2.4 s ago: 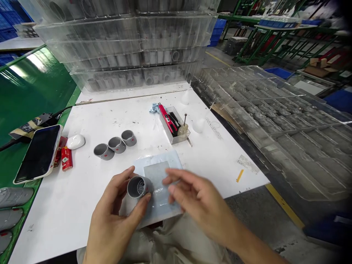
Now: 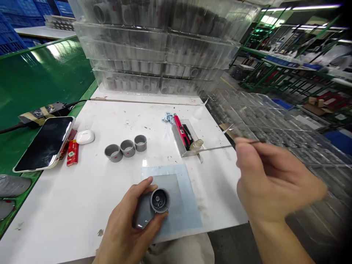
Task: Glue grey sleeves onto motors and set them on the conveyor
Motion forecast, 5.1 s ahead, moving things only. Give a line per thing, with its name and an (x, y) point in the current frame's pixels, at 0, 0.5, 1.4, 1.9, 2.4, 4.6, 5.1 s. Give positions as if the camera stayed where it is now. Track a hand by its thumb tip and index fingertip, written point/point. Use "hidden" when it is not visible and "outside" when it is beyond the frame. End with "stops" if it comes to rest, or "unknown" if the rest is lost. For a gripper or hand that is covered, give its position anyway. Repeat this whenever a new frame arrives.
grey sleeve with metal-tipped end cap: (159, 200) (164, 210) (167, 210) (168, 210) (166, 208) hidden hidden
thin metal applicator rod: (228, 146) (205, 138) (182, 202) (184, 199) (249, 172) hidden (204, 137)
left hand: (157, 207)/(151, 179) (154, 212)/(158, 185) (157, 215)/(160, 185) (157, 216)/(159, 184) (156, 214)/(154, 182) unknown
right hand: (242, 138)/(241, 141) (208, 136)/(205, 137) (184, 203)/(179, 203) (185, 198)/(182, 201) (250, 167)/(250, 164) unknown

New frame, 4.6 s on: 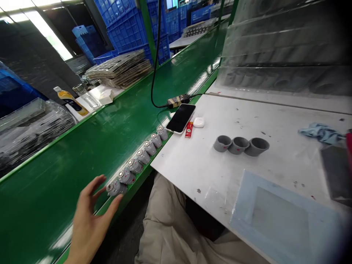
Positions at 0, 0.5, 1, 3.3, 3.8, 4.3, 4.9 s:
grey sleeve with red mark: (222, 144) (222, 144) (244, 192) (247, 217) stops
left hand: (117, 197)/(100, 179) (222, 153)/(218, 133) (257, 205)/(236, 182) (253, 201)/(246, 209) (254, 205)/(242, 207) (251, 204)/(241, 206) (254, 205)/(245, 208)

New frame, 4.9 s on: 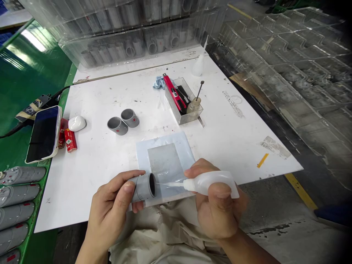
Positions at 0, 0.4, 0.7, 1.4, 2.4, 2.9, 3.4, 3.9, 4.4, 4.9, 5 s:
white squeeze glue bottle: (212, 184) (218, 179) (217, 176) (215, 176) (212, 176) (213, 177) (214, 177) (210, 175) (194, 170) stops
left hand: (133, 177)/(143, 176) (143, 186)/(140, 172) (143, 188)/(140, 173) (143, 190)/(139, 174) (141, 192)/(138, 174) (143, 192)/(139, 171) (140, 188)/(130, 193) (141, 191)/(132, 202) (140, 192)/(128, 204) stops
right hand: (217, 184)/(190, 178) (229, 176)/(197, 175) (227, 174)/(197, 174) (222, 171)/(195, 173) (218, 172)/(194, 175) (224, 171)/(196, 176) (222, 171)/(192, 176) (212, 167)/(189, 175) (192, 164)/(176, 172) (193, 162)/(177, 170) (193, 162)/(178, 170)

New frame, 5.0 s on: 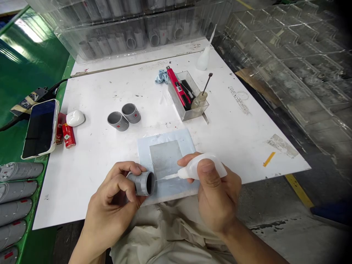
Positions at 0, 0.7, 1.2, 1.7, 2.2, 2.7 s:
white squeeze glue bottle: (202, 167) (202, 167) (220, 170) (212, 172) (210, 168) (212, 167)
left hand: (140, 191)/(130, 204) (141, 191)/(128, 204) (145, 191)/(134, 175) (143, 187)/(138, 170) stops
right hand: (200, 160)/(183, 168) (200, 159)/(183, 168) (228, 162)/(198, 168) (216, 163)/(192, 173) (213, 159)/(190, 168) (217, 158)/(192, 165)

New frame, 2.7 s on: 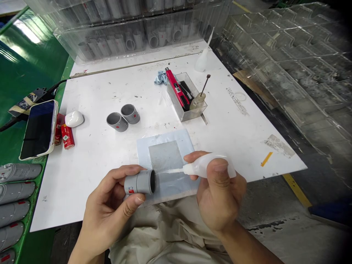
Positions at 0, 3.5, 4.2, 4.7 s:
white squeeze glue bottle: (210, 166) (216, 98) stops
grey end cap with metal tip: hidden (220, 146) (167, 176) (162, 177)
right hand: (215, 158)/(190, 165) (226, 149)/(220, 142) (175, 182)/(170, 172) (172, 181)/(164, 172)

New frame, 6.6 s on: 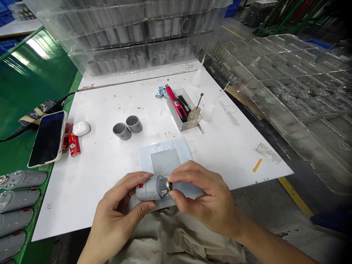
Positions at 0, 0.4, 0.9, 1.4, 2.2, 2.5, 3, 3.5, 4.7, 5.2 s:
grey sleeve with red mark: (148, 188) (147, 190) (150, 190) (151, 192) (150, 174) (161, 173) (160, 173) (160, 172) (160, 172) (166, 180)
thin metal applicator rod: (199, 101) (199, 101) (199, 101) (199, 101) (199, 101) (199, 101) (205, 101) (226, 122) (214, 127) (197, 105)
grey end cap with metal tip: (164, 186) (163, 188) (166, 189) (166, 191) (163, 176) (161, 173) (161, 173) (160, 173) (160, 173) hidden
left hand: (152, 197)/(147, 179) (153, 197)/(149, 181) (150, 197)/(153, 184) (152, 198)/(155, 185) (155, 181)/(141, 163) (162, 179)/(159, 163) (161, 178)/(151, 159) (161, 178)/(151, 157) (161, 179)/(150, 158) (164, 184)/(160, 165)
right hand: (172, 191)/(168, 182) (171, 192)/(167, 186) (174, 193)/(164, 182) (174, 194)/(163, 185) (169, 186)/(158, 172) (195, 140)/(191, 134) (202, 101)/(201, 105) (216, 135)/(209, 121) (211, 130)/(213, 118) (196, 105)/(196, 107)

